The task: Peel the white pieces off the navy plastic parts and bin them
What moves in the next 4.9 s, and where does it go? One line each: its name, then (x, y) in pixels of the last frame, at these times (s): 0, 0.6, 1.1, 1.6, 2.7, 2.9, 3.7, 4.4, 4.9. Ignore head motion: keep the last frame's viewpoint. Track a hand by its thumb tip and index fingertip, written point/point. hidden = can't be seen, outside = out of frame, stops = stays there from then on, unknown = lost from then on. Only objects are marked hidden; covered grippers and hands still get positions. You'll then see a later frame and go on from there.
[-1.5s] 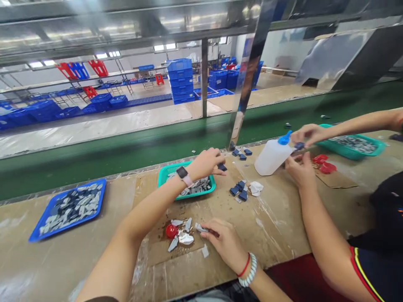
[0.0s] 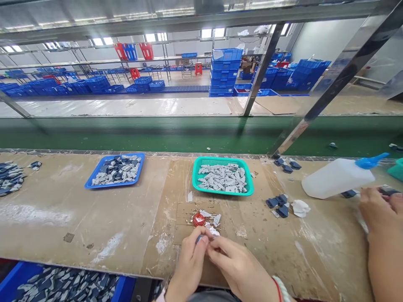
white plastic piece: hidden hidden (217, 182) (244, 222) (213, 232) (220, 229) (208, 241) (145, 267) hidden
navy plastic part: (272, 202) (272, 202) (272, 202) (270, 195) (155, 234) (147, 263) (201, 244) (136, 256) hidden
right hand: (216, 256)/(200, 256) (188, 170)/(196, 178) (220, 184)/(216, 184) (249, 224)/(242, 221) (219, 237)/(213, 234) (224, 231)/(217, 230) (216, 249)/(208, 242) (216, 218)/(209, 214) (201, 176)/(205, 178)

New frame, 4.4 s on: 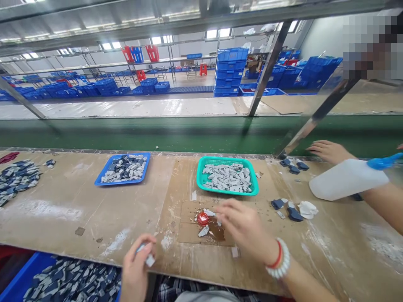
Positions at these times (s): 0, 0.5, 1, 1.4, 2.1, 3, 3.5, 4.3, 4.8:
white plastic piece: hidden hidden (224, 203) (249, 246) (217, 230) (215, 232) hidden hidden hidden
navy plastic part: (278, 204) (278, 204) (278, 204) (279, 198) (182, 206) (208, 232) hidden hidden hidden
white plastic piece: hidden hidden hidden hidden hidden hidden hidden (224, 192) (246, 216)
navy plastic part: hidden hidden hidden hidden (249, 147) (249, 147) (249, 147) (249, 147) (235, 133)
right hand: (219, 216)/(212, 212) (205, 174)/(209, 176) (228, 205)/(219, 202) (255, 252)/(248, 245) (222, 237)/(219, 238) (225, 245)/(209, 241) (221, 177)/(219, 174) (229, 192)/(223, 192) (243, 220)/(239, 215)

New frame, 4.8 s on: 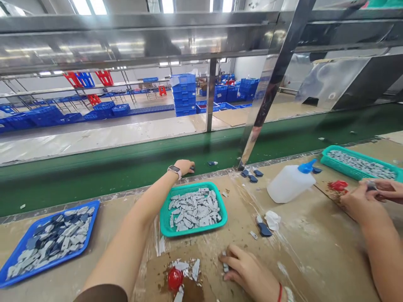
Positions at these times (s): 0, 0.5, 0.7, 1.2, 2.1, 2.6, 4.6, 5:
white plastic piece: (225, 262) (221, 258) (208, 293) outside outside (198, 294) hidden hidden
navy plastic part: (192, 168) (96, 289) outside outside outside outside hidden hidden
navy plastic part: (213, 164) (213, 164) (213, 164) (213, 164) (213, 164) (213, 164) (151, 180) (145, 178)
left hand: (195, 170)/(194, 167) (120, 246)/(120, 238) outside outside outside/(175, 296) outside (142, 178)/(140, 172) (145, 177)/(146, 174)
right hand: (223, 269)/(218, 263) (224, 267)/(212, 251) (212, 297)/(206, 287) outside outside outside/(200, 292) (180, 225)/(178, 226) (194, 233)/(194, 232)

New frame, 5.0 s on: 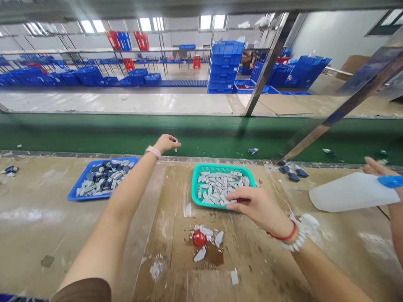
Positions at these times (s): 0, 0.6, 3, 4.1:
white plastic piece: (225, 200) (218, 263) hidden hidden
navy plastic part: (176, 145) (134, 287) hidden hidden
navy plastic part: (253, 151) (253, 151) (253, 151) (141, 208)
left hand: (184, 141)/(183, 139) (135, 276)/(148, 257) (120, 198)/(123, 197) (140, 210)/(146, 205)
right hand: (226, 204)/(224, 203) (228, 273)/(218, 270) (201, 185)/(197, 184) (227, 261)/(217, 260)

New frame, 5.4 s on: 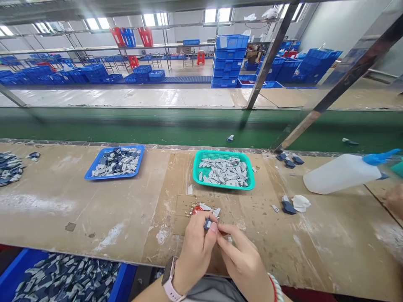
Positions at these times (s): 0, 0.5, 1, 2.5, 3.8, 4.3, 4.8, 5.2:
navy plastic part: (230, 138) (230, 138) (230, 138) (151, 232) (207, 222) hidden hidden hidden
white plastic piece: hidden hidden hidden hidden hidden hidden (199, 160) (226, 199)
navy plastic part: (321, 136) (321, 136) (321, 136) (321, 136) (321, 136) (321, 136) (321, 136) (205, 132)
right hand: (222, 239)/(209, 236) (222, 176)/(216, 176) (188, 167)/(201, 171) (219, 230)/(211, 232) (221, 241)/(204, 237) (205, 169)/(203, 168) (199, 162)/(199, 163) (231, 200)/(227, 200)

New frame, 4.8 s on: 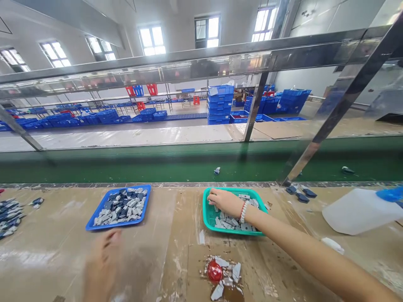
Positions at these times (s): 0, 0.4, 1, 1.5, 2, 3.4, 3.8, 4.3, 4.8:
white plastic piece: (211, 200) (250, 252) (241, 286) (242, 293) outside hidden hidden hidden hidden
navy plastic part: (217, 170) (215, 165) (195, 191) (177, 290) outside hidden hidden hidden hidden
white plastic piece: hidden hidden hidden hidden hidden (215, 210) (263, 263) (279, 267) (236, 292)
navy plastic part: (327, 181) (327, 181) (327, 181) (327, 181) (327, 181) (327, 181) (284, 174) (234, 166) outside
left hand: (140, 217)/(141, 215) (219, 166)/(217, 162) (194, 194)/(189, 189) (178, 284)/(180, 281) outside/(254, 297) (179, 187)/(180, 185) (252, 168)/(249, 164) (220, 165)/(219, 170) outside
right hand: (211, 202)/(211, 203) (257, 254)/(252, 253) (251, 291)/(243, 289) (250, 300)/(244, 298) outside (216, 215)/(217, 214) (264, 266)/(263, 264) (285, 272)/(274, 266) (248, 293)/(241, 292)

